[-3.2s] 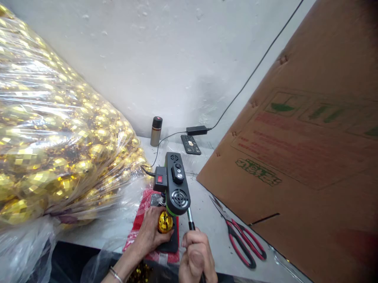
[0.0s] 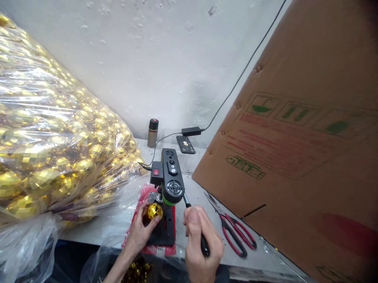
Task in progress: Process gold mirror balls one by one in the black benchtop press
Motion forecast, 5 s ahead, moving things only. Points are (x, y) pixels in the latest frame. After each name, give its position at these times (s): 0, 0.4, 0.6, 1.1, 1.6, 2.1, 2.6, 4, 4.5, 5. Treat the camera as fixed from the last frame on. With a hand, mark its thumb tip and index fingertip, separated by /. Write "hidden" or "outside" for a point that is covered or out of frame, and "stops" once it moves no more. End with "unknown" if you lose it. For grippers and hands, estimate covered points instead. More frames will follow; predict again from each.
press lever with black grip: (188, 206) (188, 207) (188, 207) (189, 205) (189, 208) (186, 215) (186, 217) hidden hidden (187, 212)
gold mirror ball: (155, 212) (159, 219) (158, 217) (162, 222) (161, 219) (162, 220) (162, 220) (159, 224) hidden hidden
left hand: (158, 215)/(152, 204) (162, 226)/(156, 210) (160, 224)/(153, 210) (164, 229)/(159, 211) (162, 229)/(162, 210) (162, 230)/(163, 211) (163, 229)/(163, 211) (160, 241)/(160, 216) unknown
right hand: (191, 212)/(184, 231) (191, 216)/(184, 234) (191, 218)/(182, 234) (192, 209)/(186, 230) (191, 218)/(184, 237) (192, 230)/(178, 246) (190, 236)/(179, 249) unknown

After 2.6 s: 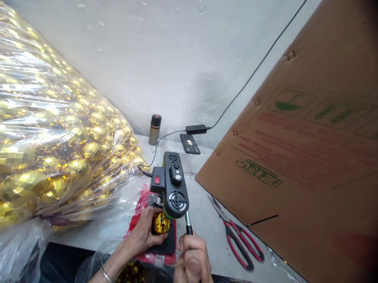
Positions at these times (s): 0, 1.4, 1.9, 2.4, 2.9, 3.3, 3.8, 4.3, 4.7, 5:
gold mirror ball: hidden hidden hidden hidden (145, 213) (157, 220) (159, 225) (162, 222) stops
left hand: (162, 234)/(162, 214) (158, 247)/(159, 219) unknown

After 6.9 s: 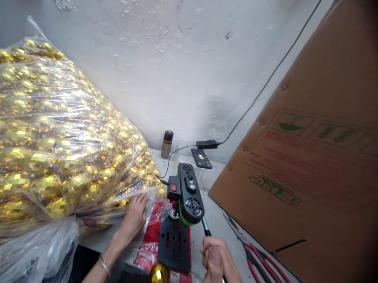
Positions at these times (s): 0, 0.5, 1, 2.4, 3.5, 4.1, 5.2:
press lever with black grip: hidden (208, 234) (211, 228) (206, 239) (205, 240) (197, 242) (207, 235)
gold mirror ball: hidden (149, 201) (164, 227) (174, 238) (176, 237) (175, 237) hidden
left hand: (143, 207)/(151, 199) (153, 202)/(152, 197) (168, 229)/(163, 217) (177, 247)/(176, 230) (177, 247)/(176, 230) (180, 247)/(175, 227) (169, 198)/(169, 195)

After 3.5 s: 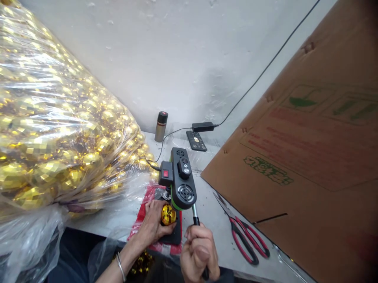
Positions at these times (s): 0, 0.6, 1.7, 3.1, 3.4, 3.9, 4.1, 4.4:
press lever with black grip: (197, 221) (189, 221) (200, 218) (203, 216) (201, 218) (197, 221) stops
left hand: (170, 223)/(169, 209) (172, 223)/(168, 206) (163, 180)/(162, 178) unknown
right hand: (203, 245)/(186, 253) (186, 245)/(177, 246) (201, 230)/(192, 249) (205, 229)/(196, 247) (203, 232)/(194, 252) (204, 240)/(187, 251) (204, 243)/(187, 253) (202, 244)/(186, 253)

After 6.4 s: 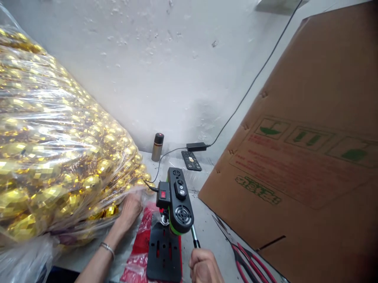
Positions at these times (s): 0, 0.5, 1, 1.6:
gold mirror ball: hidden hidden (146, 208) (158, 240)

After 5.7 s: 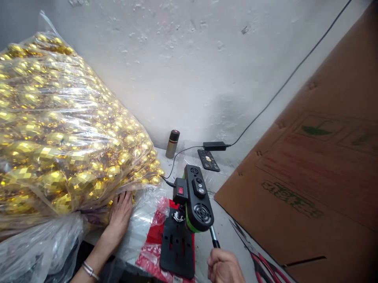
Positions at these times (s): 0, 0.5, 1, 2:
left hand: (124, 205)/(133, 196) (123, 203)/(131, 198) (128, 207)/(128, 196) (134, 210)/(139, 196)

